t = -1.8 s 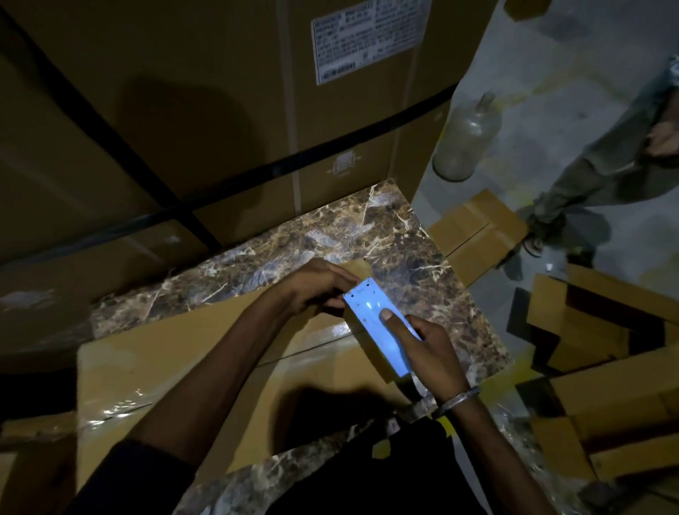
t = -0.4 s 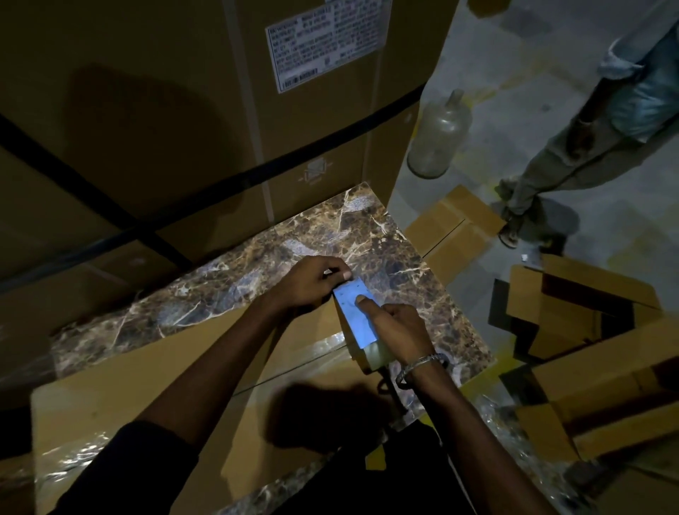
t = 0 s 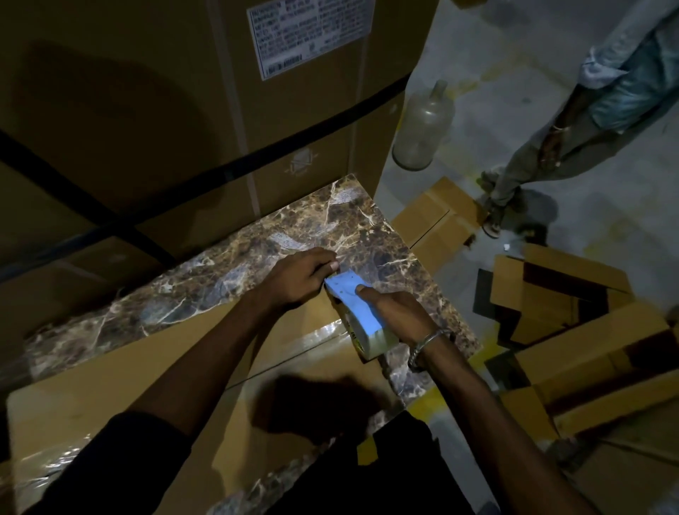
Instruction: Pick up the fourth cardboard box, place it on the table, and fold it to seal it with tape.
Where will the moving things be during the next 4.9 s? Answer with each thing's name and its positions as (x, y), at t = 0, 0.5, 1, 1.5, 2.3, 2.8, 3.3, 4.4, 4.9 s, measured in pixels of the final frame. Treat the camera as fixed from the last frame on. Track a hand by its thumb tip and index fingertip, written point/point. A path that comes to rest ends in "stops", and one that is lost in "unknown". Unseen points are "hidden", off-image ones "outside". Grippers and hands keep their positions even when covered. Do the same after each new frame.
blue tape dispenser: (359, 312) (372, 347) (384, 358) (410, 411) (410, 463) (404, 464) (415, 488) (434, 400) (421, 324)
closed taped cardboard box: (202, 395) (202, 395) (208, 401) (205, 411) (191, 405) stops
left hand: (336, 261)/(335, 268) (337, 264)/(333, 266) (363, 294)/(355, 300) (380, 316)/(369, 317) (379, 339)/(374, 345) (377, 338)/(371, 342) (376, 339)/(372, 340) (400, 386)/(377, 362) (403, 400)/(393, 387)
right hand: (360, 286)/(385, 315) (374, 322)/(401, 352) (383, 325)/(407, 361) (409, 380)/(425, 418) (413, 439)/(410, 461) (409, 440)/(403, 457) (427, 458)/(437, 512) (431, 401)/(443, 417) (422, 337)/(431, 331)

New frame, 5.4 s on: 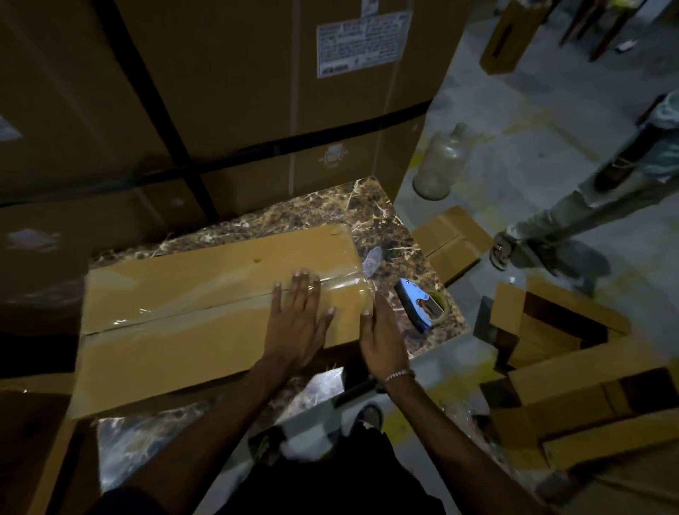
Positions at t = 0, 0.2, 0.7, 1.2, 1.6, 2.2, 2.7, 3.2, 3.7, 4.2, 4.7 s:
blue tape dispenser: (421, 304) (421, 304) (421, 304) (421, 304) (421, 304) (421, 304) (421, 304) (414, 295) (401, 273) (214, 292) (90, 337)
closed taped cardboard box: (223, 308) (223, 308) (223, 308) (223, 308) (223, 308) (223, 308) (222, 295) (231, 287) (231, 287) (211, 293) (165, 305)
left hand: (330, 308)/(314, 280) (299, 312)/(282, 280) (299, 305)/(281, 273) (298, 303)/(279, 271) (298, 303)/(278, 271) (266, 305)/(250, 280) (143, 326)/(100, 333) (293, 311)/(289, 295) (264, 311)/(262, 296) (119, 352)/(67, 350) (50, 313)/(80, 326)
right hand: (366, 308)/(376, 289) (358, 283)/(376, 277) (333, 210)/(340, 228) (335, 222)/(329, 236) (367, 285)/(362, 287) (324, 268)/(350, 250) (332, 260)/(350, 243) (407, 319)/(422, 314) (402, 278)/(406, 285) (211, 286)/(225, 292) (73, 335)/(116, 347)

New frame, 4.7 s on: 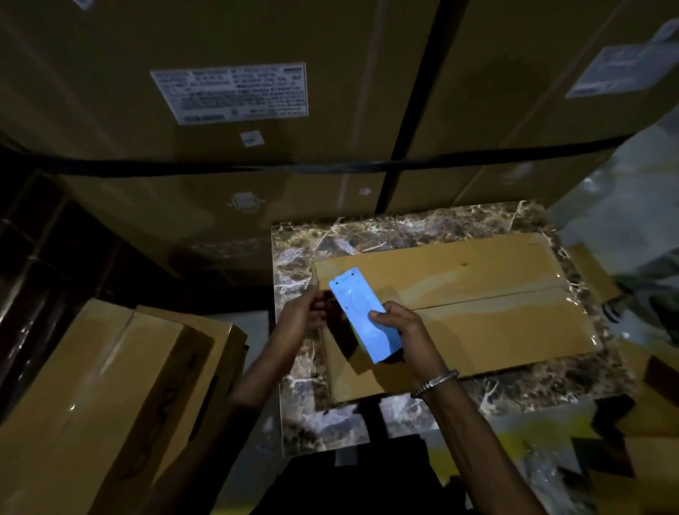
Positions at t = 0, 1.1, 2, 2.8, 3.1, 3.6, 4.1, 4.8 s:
blue tape dispenser: (365, 315) (346, 316) (320, 303) (318, 290) (315, 291) (315, 300) (326, 343) (329, 385)
left hand: (319, 282)/(332, 299) (333, 290)/(340, 292) (313, 272)/(316, 276) (294, 268)/(299, 268) (323, 255)/(328, 255) (318, 254)/(328, 261) (320, 254)/(333, 263) (323, 255)/(326, 266)
right hand: (369, 313)/(376, 328) (369, 319)/(359, 306) (330, 304)/(343, 328) (325, 277)/(347, 305) (323, 278)/(349, 303) (323, 282)/(324, 305) (334, 321)/(343, 347) (337, 364)/(340, 382)

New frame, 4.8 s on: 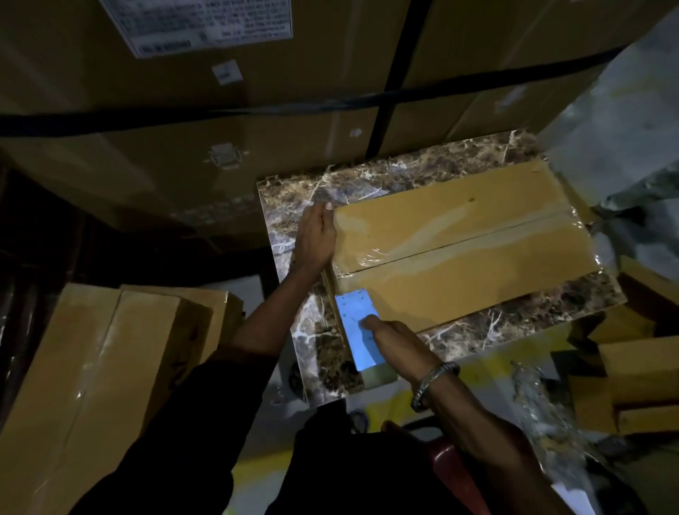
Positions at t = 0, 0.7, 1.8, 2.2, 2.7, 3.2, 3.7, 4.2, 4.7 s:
blue tape dispenser: (362, 334) (371, 380) (376, 396) (378, 386) (424, 382) (544, 315) (571, 294) stops
left hand: (327, 205)/(330, 217) (343, 225)/(313, 207) (358, 255)/(328, 234) (356, 255)/(327, 234) (366, 306)/(335, 287) (372, 303)/(337, 282) (373, 305)/(337, 293) (401, 300)/(357, 287) (343, 228)/(316, 234)
right hand: (362, 313)/(363, 331) (374, 374)/(370, 388) (385, 389)/(380, 414) (390, 376)/(384, 383) (430, 373)/(427, 388) (539, 324)/(544, 337) (558, 309)/(569, 311) (520, 278)/(518, 266) (438, 305)/(438, 273)

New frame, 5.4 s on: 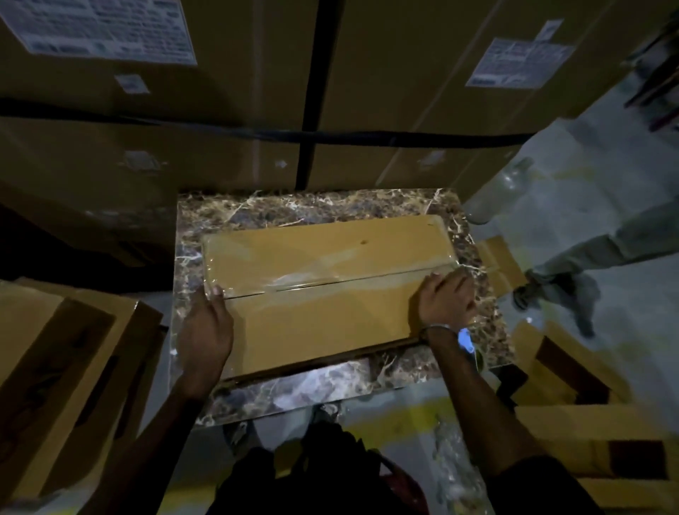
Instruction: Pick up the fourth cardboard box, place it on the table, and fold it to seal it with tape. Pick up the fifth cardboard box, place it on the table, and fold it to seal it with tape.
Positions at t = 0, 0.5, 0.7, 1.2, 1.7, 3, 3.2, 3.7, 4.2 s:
closed taped cardboard box: (334, 287) (322, 275) (280, 266) outside outside outside stops
left hand: (216, 291)/(202, 289) (199, 290)/(194, 299) (119, 307)/(122, 315) outside outside (331, 289)/(334, 288) (395, 277)/(396, 278) (462, 298)/(467, 297) (566, 362)/(563, 356)
right hand: (438, 276)/(456, 277) (408, 202)/(424, 198) (360, 183)/(386, 177) (97, 218)/(95, 193) outside (353, 277)/(354, 277) (426, 284)/(425, 285) (516, 342)/(515, 345) (582, 400)/(580, 405)

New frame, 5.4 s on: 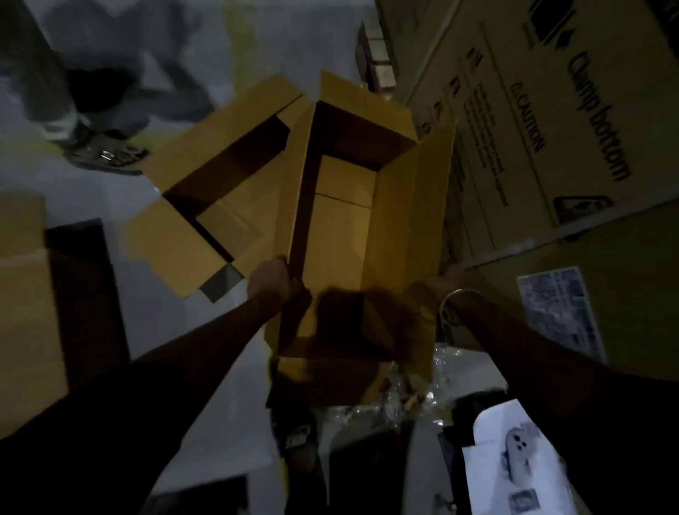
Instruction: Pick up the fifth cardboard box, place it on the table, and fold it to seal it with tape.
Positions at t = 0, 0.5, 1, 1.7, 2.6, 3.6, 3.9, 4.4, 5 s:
open cardboard box with flaps: (352, 244) outside hidden hidden hidden hidden hidden hidden hidden

